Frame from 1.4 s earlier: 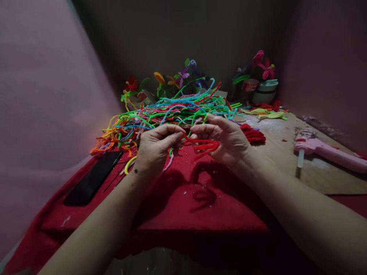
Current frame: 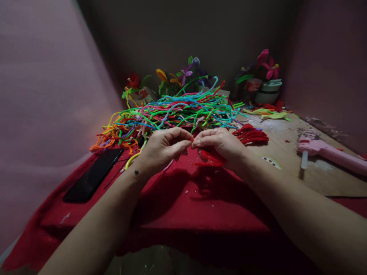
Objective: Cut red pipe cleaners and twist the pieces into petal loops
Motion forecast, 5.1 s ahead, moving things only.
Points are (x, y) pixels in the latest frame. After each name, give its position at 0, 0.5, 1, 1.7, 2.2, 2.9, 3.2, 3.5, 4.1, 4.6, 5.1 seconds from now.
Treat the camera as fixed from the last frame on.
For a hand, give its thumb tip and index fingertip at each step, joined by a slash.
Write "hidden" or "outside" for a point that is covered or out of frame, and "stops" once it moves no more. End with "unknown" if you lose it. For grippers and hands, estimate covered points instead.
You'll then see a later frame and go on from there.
red pipe cleaner petal piece: (208, 156) (200, 155) (205, 160) (200, 158) (202, 159) (197, 173) (198, 174) (197, 175) (192, 168) (188, 147) (196, 139)
scissors with yellow and orange handles: (133, 158) (133, 158) (140, 156) (146, 154) (143, 182) (165, 186) (167, 186) (169, 186) (140, 149) (132, 162) (132, 162)
left hand: (191, 143)/(195, 142) (191, 148)/(186, 155) unknown
right hand: (195, 146)/(196, 147) (195, 150)/(195, 156) (197, 150)/(197, 155) (189, 147)/(191, 148) (189, 148)/(190, 148) (183, 161)/(185, 162) (181, 164)/(182, 165) (181, 164)/(185, 166) (183, 156)/(176, 148) (191, 141)/(189, 142) (193, 145)/(193, 143)

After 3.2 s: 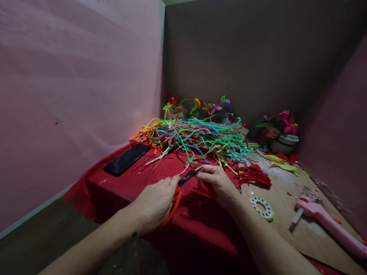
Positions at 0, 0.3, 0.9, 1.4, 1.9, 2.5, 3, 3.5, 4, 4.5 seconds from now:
red pipe cleaner petal piece: (205, 188) (203, 188) (201, 182) (203, 165) (211, 162) (207, 165) (204, 168) (212, 176) (206, 166) (207, 166)
scissors with yellow and orange handles: (178, 189) (179, 189) (166, 153) (158, 160) stops
left hand: (177, 195)/(181, 182) (178, 195)/(182, 186) (173, 164)/(171, 163) (194, 156)/(190, 163) (205, 168)/(205, 169) (204, 163)/(206, 168) (200, 165)/(204, 166) (204, 176)/(213, 174) (204, 163)/(204, 156) (205, 168)/(203, 166)
right hand: (195, 176)/(195, 177) (195, 175)/(197, 178) (198, 170)/(193, 162) (207, 162)/(205, 162) (207, 165)/(207, 164) (205, 166)/(206, 167) (204, 166)/(208, 172) (208, 171)/(209, 174) (204, 168)/(205, 173) (206, 167)/(207, 169)

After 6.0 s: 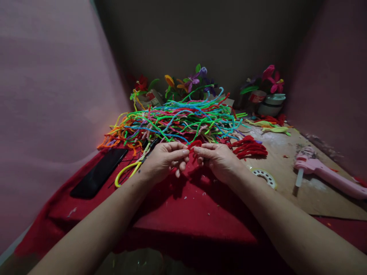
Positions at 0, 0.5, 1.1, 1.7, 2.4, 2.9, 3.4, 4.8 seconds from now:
red pipe cleaner petal piece: (194, 146) (192, 144) (191, 145) (191, 147) (195, 153) (196, 154) (193, 152) (191, 158)
left hand: (190, 154)/(190, 154) (192, 154)/(189, 155) (193, 156)/(193, 154) (194, 157)/(191, 156) (195, 161)/(192, 165) (194, 159)/(195, 162) (190, 158)/(196, 164) (191, 158)/(191, 159)
right hand: (194, 151)/(196, 155) (197, 148)/(197, 148) (193, 150)/(193, 153) (193, 153)/(193, 162) (197, 147)/(199, 148) (199, 145)/(201, 146) (193, 152)/(193, 154) (186, 167)/(192, 175)

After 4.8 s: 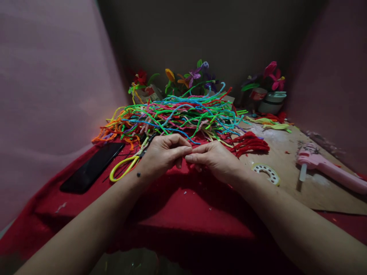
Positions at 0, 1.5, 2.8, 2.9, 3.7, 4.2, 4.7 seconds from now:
red pipe cleaner petal piece: (192, 150) (195, 143) (191, 140) (191, 141) (195, 145) (192, 149) (195, 136)
left hand: (193, 149)/(192, 151) (190, 154)/(189, 159) (197, 144)/(194, 146) (198, 144)/(194, 146) (196, 144)/(197, 140) (194, 145)/(192, 148) (193, 147)/(191, 153)
right hand: (187, 160)/(192, 168) (192, 148)/(200, 157) (196, 147)/(194, 148) (196, 148)/(194, 150) (193, 154)/(196, 156) (191, 155)/(191, 156) (194, 144)/(196, 145)

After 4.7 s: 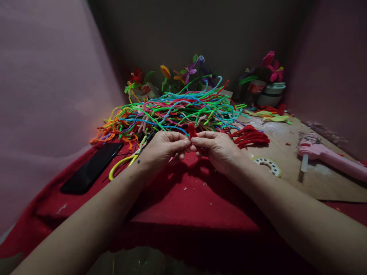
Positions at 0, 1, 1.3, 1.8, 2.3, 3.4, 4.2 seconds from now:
red pipe cleaner petal piece: (192, 131) (191, 143) (193, 144) (195, 134) (198, 132) (202, 136) (201, 136)
left hand: (191, 143)/(190, 149) (193, 141)/(195, 143) (194, 140)/(196, 142) (191, 139)/(190, 143) (193, 142)/(192, 147) (196, 144)/(194, 153) (194, 143)/(194, 151)
right hand: (192, 140)/(194, 140) (188, 150)/(190, 158) (191, 153)/(197, 159) (191, 143)/(198, 151) (193, 139)/(201, 147) (195, 138)/(199, 142) (196, 139)/(196, 139)

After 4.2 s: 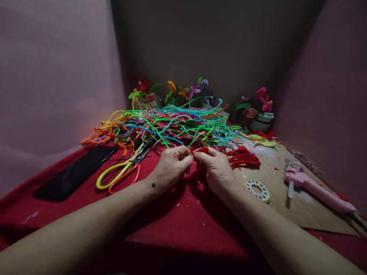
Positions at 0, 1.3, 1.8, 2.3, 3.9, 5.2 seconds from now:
left hand: (194, 158)/(193, 166) (192, 159)/(189, 164) (189, 157)/(189, 157) (190, 156)/(190, 168) (221, 137)/(217, 140) (171, 143)/(177, 130)
right hand: (196, 155)/(196, 155) (194, 155)/(190, 158) (194, 155)/(196, 156) (193, 154)/(191, 155) (195, 150)/(196, 158) (182, 113)/(176, 114)

